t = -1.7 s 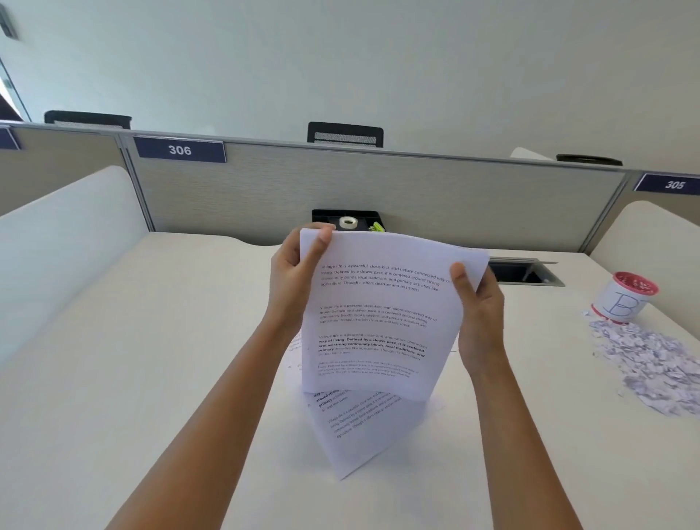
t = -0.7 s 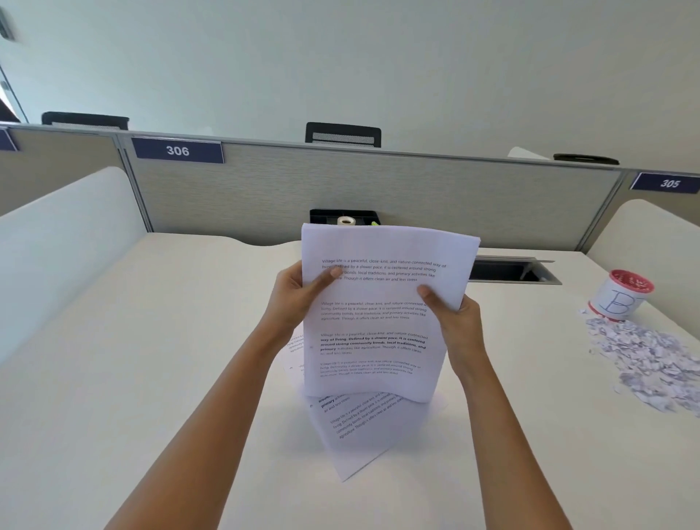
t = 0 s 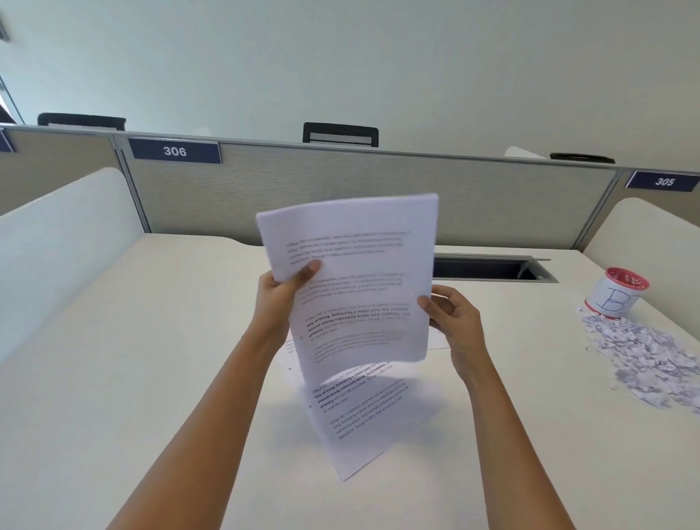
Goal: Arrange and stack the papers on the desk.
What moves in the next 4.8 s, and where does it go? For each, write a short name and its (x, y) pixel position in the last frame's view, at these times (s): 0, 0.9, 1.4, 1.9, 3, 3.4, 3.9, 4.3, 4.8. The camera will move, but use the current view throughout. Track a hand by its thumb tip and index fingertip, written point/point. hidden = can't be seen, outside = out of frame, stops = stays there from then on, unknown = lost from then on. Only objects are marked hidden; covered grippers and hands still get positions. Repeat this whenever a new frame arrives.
stack of printed papers: (354, 286) (371, 317) (371, 321) (353, 306) (292, 275) (299, 282) (309, 292) (316, 302) (331, 347)
single printed sheet: (363, 409) (363, 409) (363, 409) (363, 409) (363, 332) (410, 317) (398, 319) (405, 311) (415, 273)
few loose printed sheets: (435, 339) (435, 339) (435, 339) (435, 339) (435, 339) (435, 339) (435, 339) (396, 263) (395, 214)
left hand: (314, 266)/(314, 260) (306, 298)/(302, 285) (302, 275)/(296, 261) (316, 323)/(314, 324) (271, 302)/(260, 289) (276, 308)/(267, 294) (282, 311)/(278, 297) (285, 315)/(283, 300) (293, 345)/(297, 335)
right hand: (422, 298)/(423, 291) (427, 317)/(432, 312) (428, 312)/(434, 306) (396, 322)/(403, 320) (403, 341)/(406, 339) (388, 353)/(389, 360) (431, 340)/(467, 338) (428, 339)/(464, 330) (464, 279)/(485, 264)

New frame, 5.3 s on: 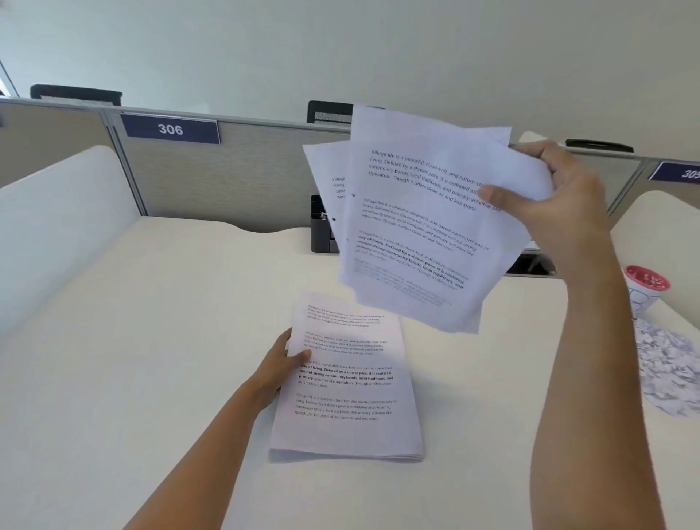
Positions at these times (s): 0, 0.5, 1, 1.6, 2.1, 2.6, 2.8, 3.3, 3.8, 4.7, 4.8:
stack of printed papers: (348, 374) (350, 425) (353, 410) (348, 386) (355, 388) (358, 382) (354, 377) (350, 376) (349, 349) (368, 301) (365, 306)
single printed sheet: (432, 213) (358, 337) (366, 378) (372, 386) (370, 393) (366, 385) (356, 378) (350, 374) hidden hidden hidden
few loose printed sheets: (331, 191) (303, 282) (307, 318) (289, 376) (291, 393) hidden hidden hidden hidden hidden hidden
left hand: (312, 351)/(305, 333) (289, 318)/(313, 346) (313, 345)/(315, 354) (308, 332)/(313, 347) (307, 342)/(305, 337) (304, 342)/(291, 328) (308, 345)/(296, 331) (302, 357)/(298, 336) (298, 339)/(297, 316) (316, 243)/(316, 234) (313, 228)/(316, 226)
right hand: (475, 189)/(502, 157) (403, 282)/(420, 260) (414, 297)/(414, 292) (401, 299)/(392, 291) (414, 330)/(425, 325) (415, 347)/(419, 345) (412, 344)/(414, 342) (402, 348)/(405, 340) (397, 336)/(398, 338) (415, 276)/(420, 260) (424, 260)/(428, 251)

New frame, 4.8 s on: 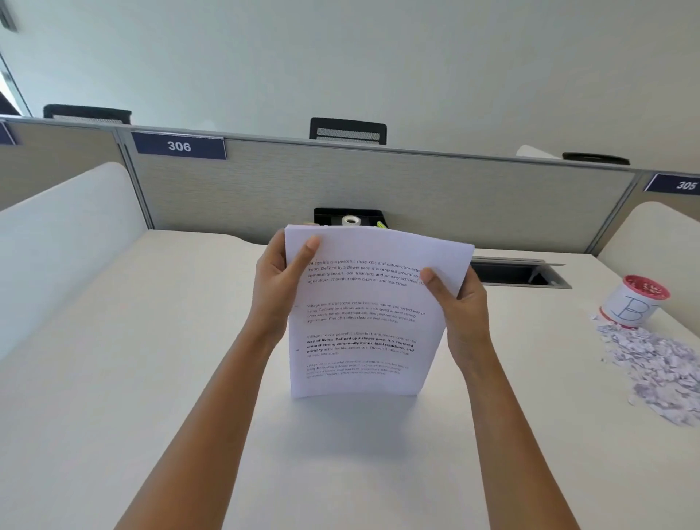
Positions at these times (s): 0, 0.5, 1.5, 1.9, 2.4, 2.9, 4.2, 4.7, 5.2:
stack of printed papers: (369, 314) (372, 318) (371, 305) (370, 311) (351, 274) (382, 304) (376, 332) (376, 330) (376, 320)
left hand: (318, 239)/(320, 237) (300, 220)/(321, 231) (334, 305)/(338, 300) (332, 308)/(334, 303) (328, 295)/(328, 277) (287, 306)/(278, 285) (287, 270)/(301, 274) (305, 313)/(306, 310) (303, 304)/(292, 291)
right hand: (425, 269)/(428, 261) (448, 235)/(447, 231) (401, 315)/(402, 306) (396, 334)/(397, 323) (403, 307)/(402, 291) (434, 315)/(435, 303) (466, 284)/(463, 276) (439, 319)/(443, 315) (432, 316)/(435, 315)

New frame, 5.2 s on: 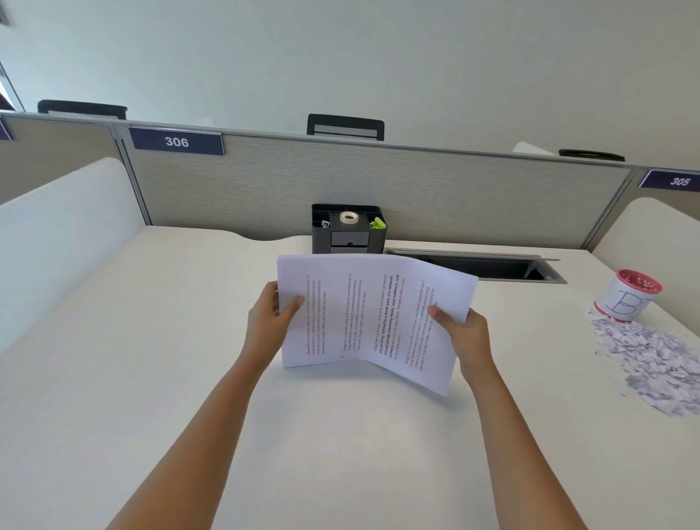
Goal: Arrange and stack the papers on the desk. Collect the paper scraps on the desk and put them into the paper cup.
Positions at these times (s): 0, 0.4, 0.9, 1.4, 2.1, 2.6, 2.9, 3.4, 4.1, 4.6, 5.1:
stack of printed papers: (374, 314) (360, 296) (335, 278) (317, 290) (271, 284) (270, 265) (270, 263) (270, 261) (269, 258) stops
left hand: (302, 298)/(291, 285) (332, 322)/(333, 325) (300, 313)/(302, 297) (282, 309)/(276, 298) (235, 300)/(228, 287) (227, 273)/(214, 270) (262, 289)/(233, 268) (264, 295)/(234, 271) (256, 290)/(230, 264) (252, 288)/(241, 272) (261, 324)/(253, 303)
right hand: (429, 309)/(432, 308) (393, 323)/(401, 320) (392, 323)/(396, 310) (357, 315)/(359, 306) (304, 294)/(314, 286) (298, 276)/(310, 273) (298, 274)/(313, 269) (285, 280)/(309, 263) (277, 288)/(299, 268) (280, 292)/(296, 272) (301, 315)/(310, 299)

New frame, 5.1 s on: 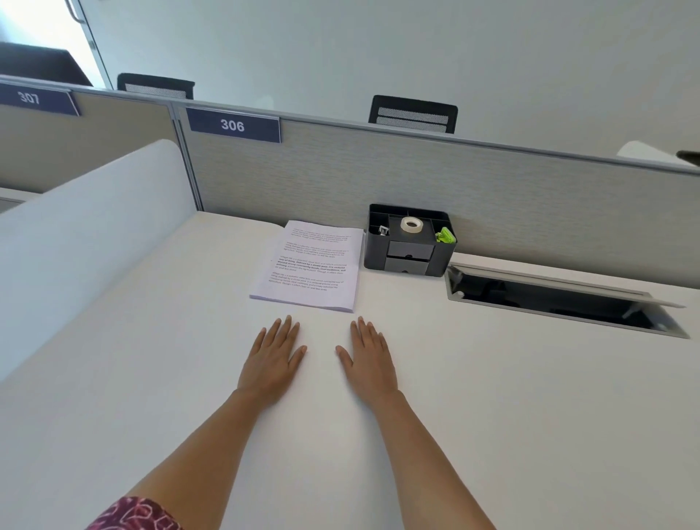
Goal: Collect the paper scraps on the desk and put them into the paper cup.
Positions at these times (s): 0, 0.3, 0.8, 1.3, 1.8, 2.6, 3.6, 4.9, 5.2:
left hand: (300, 350)/(294, 317) (302, 381)/(295, 342) (314, 395)/(309, 352) (421, 396)/(407, 362) (603, 491)/(565, 446) (669, 489)/(628, 444) outside outside outside
right hand: (347, 349)/(358, 320) (358, 384)/(370, 345) (378, 413)/(399, 367) (510, 432)/(497, 377) outside/(676, 446) outside outside outside outside

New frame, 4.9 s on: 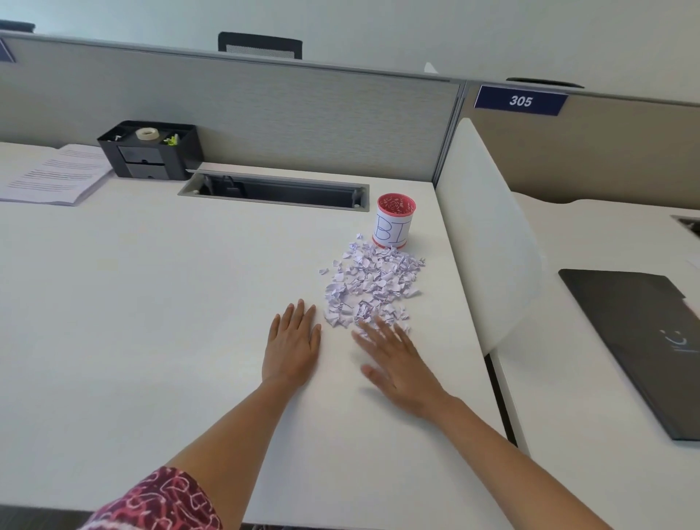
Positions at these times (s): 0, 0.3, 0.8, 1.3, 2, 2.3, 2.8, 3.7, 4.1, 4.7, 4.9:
pile of paper scraps: (372, 284) (373, 282) (371, 277) (369, 269) stops
pinch of paper scraps: hidden hidden hidden (387, 291) (400, 206) (393, 205) hidden hidden hidden hidden hidden
pinch of paper scraps: hidden hidden hidden hidden hidden hidden (382, 254) (395, 231) (393, 207) hidden hidden
left hand: (316, 324)/(310, 302) (314, 324)/(309, 301) (313, 304)/(310, 282) (316, 278)/(313, 259) stops
right hand: (363, 362)/(354, 327) (358, 352)/(344, 324) (377, 304)/(380, 291) (395, 295)/(389, 294) (398, 198)/(397, 195) (399, 196)/(396, 197) (379, 256)/(386, 241) (398, 217)/(396, 211) (399, 197)/(393, 198) (410, 191)/(399, 188) (418, 199)/(412, 195)

